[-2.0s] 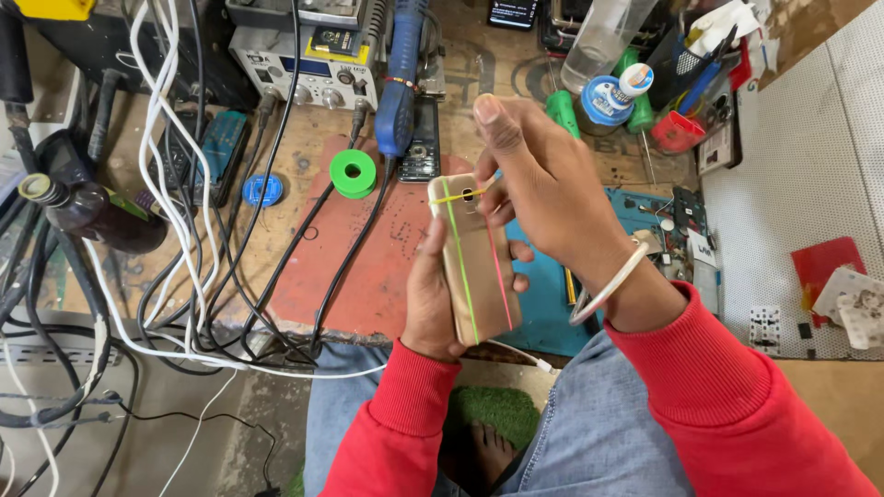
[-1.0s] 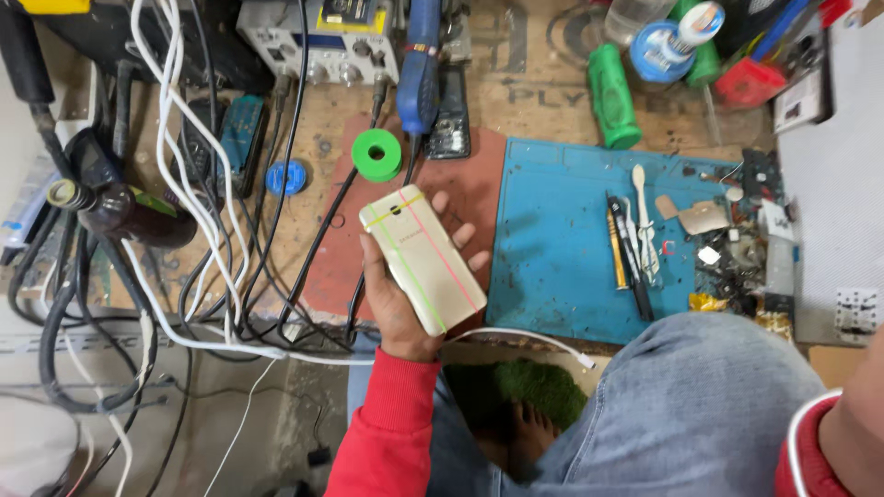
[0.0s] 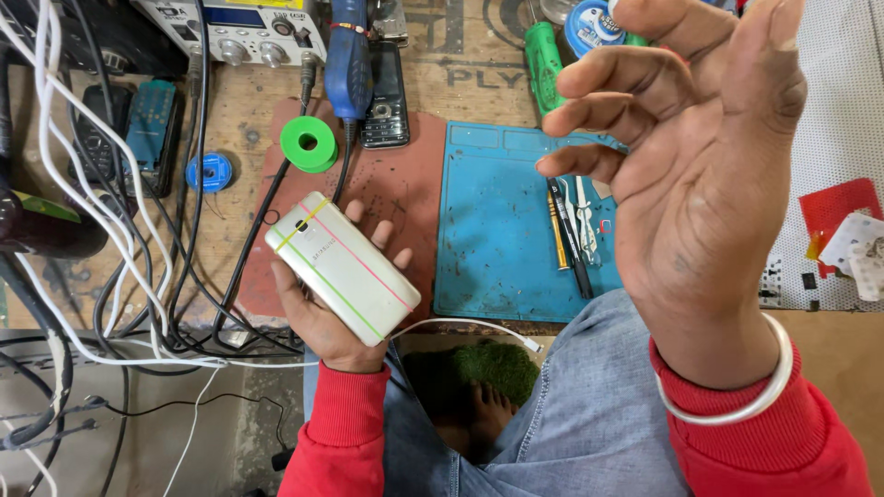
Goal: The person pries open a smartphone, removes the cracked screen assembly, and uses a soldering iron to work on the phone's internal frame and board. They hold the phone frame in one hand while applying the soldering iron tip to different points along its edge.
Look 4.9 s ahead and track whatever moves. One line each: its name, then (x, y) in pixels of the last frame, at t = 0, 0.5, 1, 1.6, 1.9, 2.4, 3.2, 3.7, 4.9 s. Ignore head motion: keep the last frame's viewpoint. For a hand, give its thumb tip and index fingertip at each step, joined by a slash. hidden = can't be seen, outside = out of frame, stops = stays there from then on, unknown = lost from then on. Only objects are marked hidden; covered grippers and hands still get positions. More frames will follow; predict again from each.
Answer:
gold Samsung smartphone: (344, 268) (398, 278) (427, 322) (403, 266) (417, 273) (398, 261) (362, 236) (344, 238) (357, 240)
yellow rubber band: (301, 225) (391, 214) (380, 208) (368, 201) hidden hidden (678, 45) stops
pink rubber band: (356, 257) (422, 283) (424, 277) (427, 271) (440, 280) (417, 257) (375, 223) (355, 226) (374, 229)
green rubber band: (329, 283) (381, 291) (429, 331) (387, 272) (402, 282) (384, 272) (352, 251) (334, 261) (354, 271)
left hand: (274, 265)/(323, 206) (340, 239)/(410, 207) (347, 232)/(402, 183) (341, 230)/(407, 211) (359, 234)/(429, 219) (339, 231)/(402, 197) (300, 218)/(343, 168) (310, 217)/(338, 182) (341, 217)/(384, 200)
right hand: (781, 102)/(639, 83) (414, 216)/(416, 181) (333, 307)/(311, 197) (407, 213)/(406, 201) (404, 171)/(415, 151) outside/(738, 8) (417, 263)/(436, 252) (409, 281)/(399, 240) (400, 233)/(404, 210)

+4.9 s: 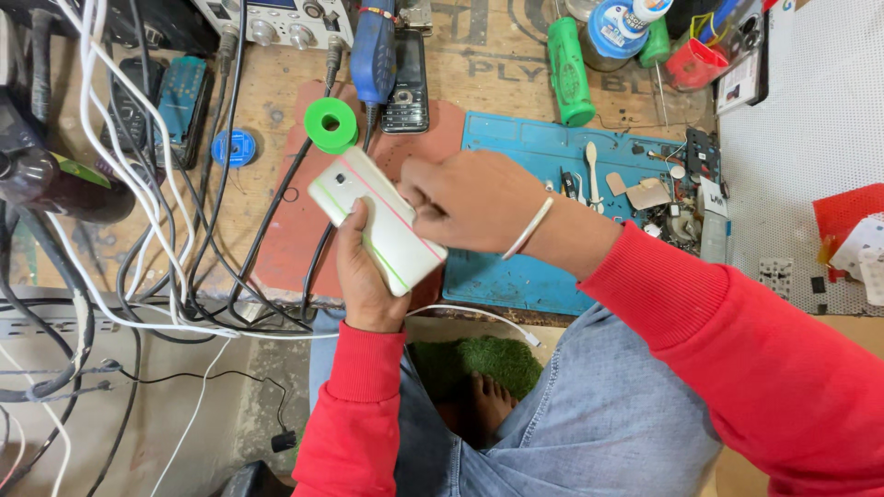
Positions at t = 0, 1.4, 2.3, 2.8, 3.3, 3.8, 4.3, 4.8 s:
gold Samsung smartphone: (377, 221) (440, 251) (439, 228) (428, 223) (387, 179) (377, 179) stops
pink rubber band: (394, 210) (467, 256) (463, 225) (462, 234) (447, 191) (447, 180) hidden hidden
green rubber band: (373, 251) (416, 228) (426, 284) (423, 283) (410, 230) (407, 225) (399, 225) hidden
left hand: (362, 197)/(404, 182) (438, 226)/(469, 217) (433, 200)/(461, 194) (419, 193)/(450, 185) (369, 144)/(389, 117) (339, 138)/(361, 106) (333, 145)/(363, 106) (309, 158)/(364, 100)
right hand: (419, 213)/(423, 191) (392, 173)/(391, 178) (434, 141)/(438, 156) (423, 142)/(427, 159) (402, 186)/(433, 208) (414, 172)/(424, 170) (405, 238)/(415, 214) (597, 61)/(621, 52)

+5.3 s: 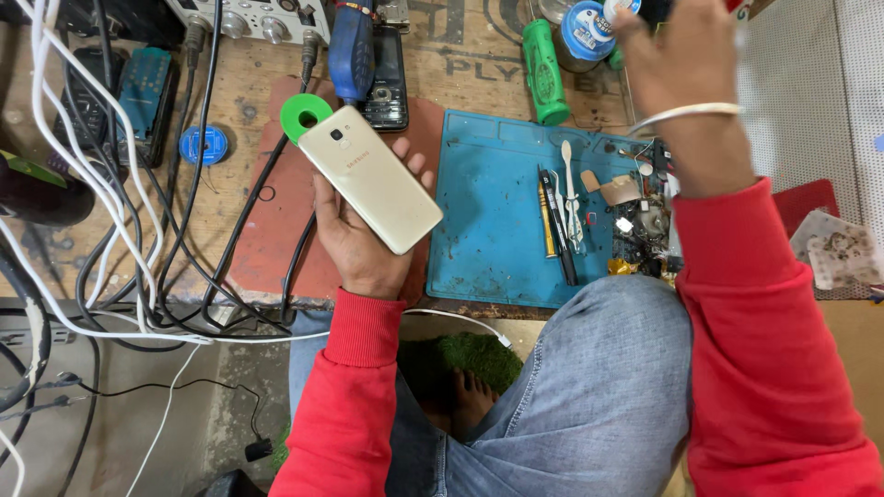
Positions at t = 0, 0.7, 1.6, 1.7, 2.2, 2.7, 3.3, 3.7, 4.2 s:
gold Samsung smartphone: (370, 179) (325, 153) (400, 108) (381, 125) (423, 243) (323, 100) (366, 196) (369, 203) (368, 205)
cracked black screen assembly: hidden hidden (400, 108) (381, 125) (426, 247) (320, 94) (366, 196) (369, 203) (368, 205)
left hand: (299, 151)/(360, 95) (235, 169)/(265, 81) (309, 124)/(376, 79) (319, 130)/(380, 77) (373, 171)/(419, 136) (256, 113)/(343, 58) (310, 167)/(381, 135) (315, 177)/(375, 144) (318, 182)/(374, 150)
right hand: outside (302, 202)/(326, 122) (397, 38)/(412, 97) (369, 78)/(418, 102) (295, 162)/(319, 24) (258, 263)/(274, 90) (584, 107)/(579, 105) (573, 146)/(574, 138) (634, 118)/(649, 119)

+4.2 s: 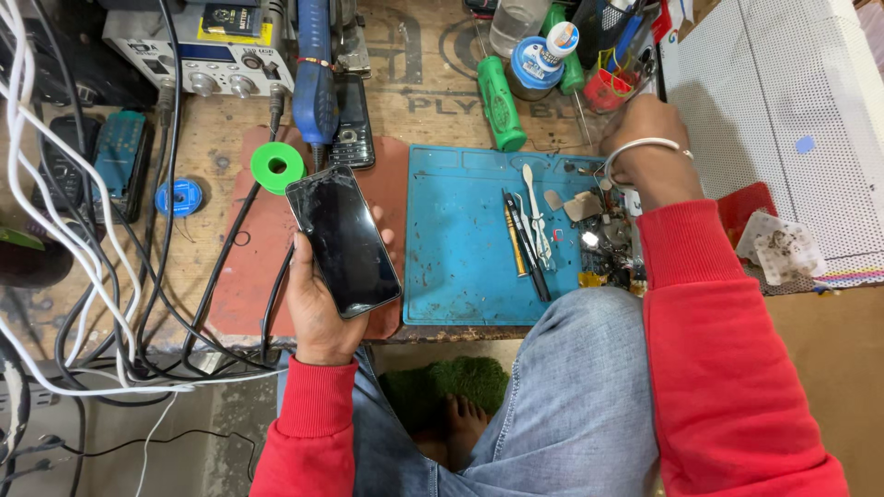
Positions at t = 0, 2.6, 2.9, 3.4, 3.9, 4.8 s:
gold Samsung smartphone: (343, 242) (315, 252) (331, 246) (347, 243) (364, 243) (381, 248)
cracked black screen assembly: (343, 242) (315, 252) (331, 246) (347, 243) (364, 243) (381, 248)
metal tweezers: hidden (448, 115) (441, 179) (434, 117) (409, 136) (403, 132)
left hand: (291, 225)/(346, 190) (259, 255)/(310, 202) (281, 245)/(333, 198) (297, 237)/(352, 197) (318, 232)/(369, 199) (335, 233)/(387, 202)
right hand: (590, 140)/(604, 140) (454, 68)/(454, 53) (443, 161)/(435, 146) (450, 134)/(451, 128) (430, 133)/(409, 113) (381, 119)/(387, 125)

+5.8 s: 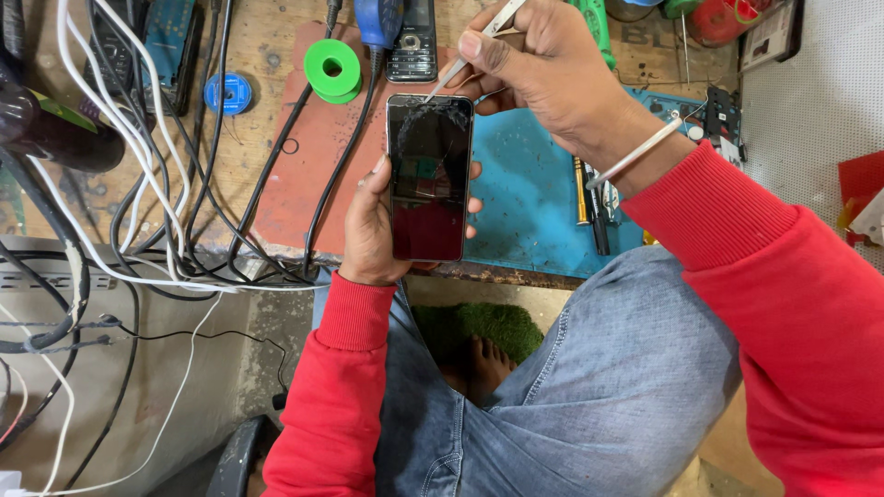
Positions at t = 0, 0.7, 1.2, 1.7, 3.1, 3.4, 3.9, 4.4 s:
gold Samsung smartphone: (428, 178) (430, 180) (431, 181) (431, 179) (420, 138) (420, 123) (426, 128) (426, 151)
cracked black screen assembly: (428, 178) (430, 180) (431, 181) (431, 179) (420, 142) (424, 142) (421, 139) (426, 165)
metal tweezers: (477, 47) (477, 51) (480, 51) (494, 45) (487, 32) (478, 27) (479, 37) (475, 53)
left hand: (379, 154)/(442, 132) (382, 156)/(447, 136) (381, 157)/(446, 138) (381, 158)/(446, 137) (441, 158)/(356, 82) (463, 147)/(420, 107) (465, 154)/(407, 93) (479, 159)/(427, 129)
right hand: (456, 27)/(456, 41) (458, 28)/(457, 44) (459, 31)/(455, 44) (502, 18)/(491, 27) (473, 53)/(488, 30) (443, 78)/(472, 41) (446, 79)/(467, 43) (451, 93)/(464, 68)

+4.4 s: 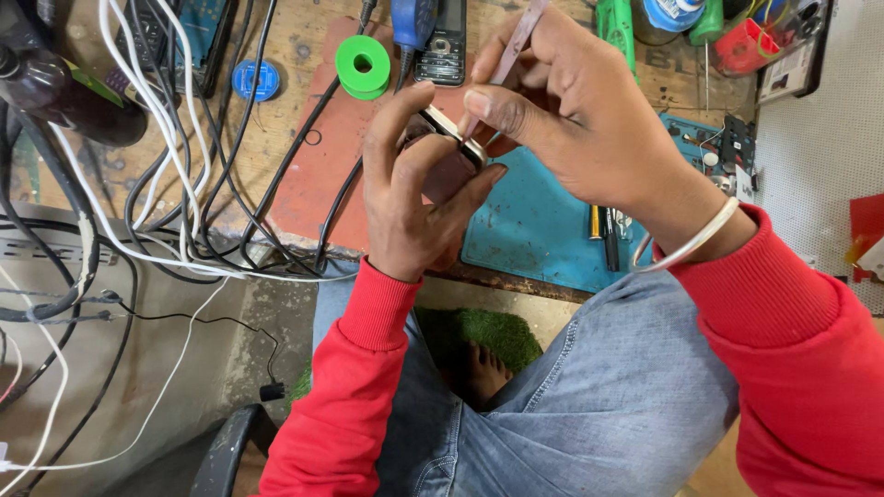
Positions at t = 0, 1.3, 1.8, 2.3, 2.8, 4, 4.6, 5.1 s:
gold Samsung smartphone: (445, 155) (454, 154) (455, 156) (446, 159) (415, 139) (422, 130) (449, 112) (474, 111)
cracked black screen assembly: (443, 168) (451, 171) (452, 171) (440, 172) (414, 150) (417, 155) (407, 153) (390, 180)
metal tweezers: (506, 64) (542, 77) (539, 74) (535, 82) (525, 127) (512, 131) (519, 139) (562, 103)
left hand: (495, 167)/(449, 134) (489, 154)/(456, 142) (491, 157)/(453, 153) (489, 153)/(435, 146) (404, 85)/(359, 104) (446, 121)/(390, 120) (462, 148)/(421, 90) (374, 212)/(309, 134)
right hand: (479, 100)/(493, 78) (486, 138)/(472, 120) (485, 136)/(469, 125) (497, 134)/(486, 125) (466, 141)/(465, 116) (450, 163)/(479, 115) (472, 118)/(508, 90) (494, 97)/(534, 78)

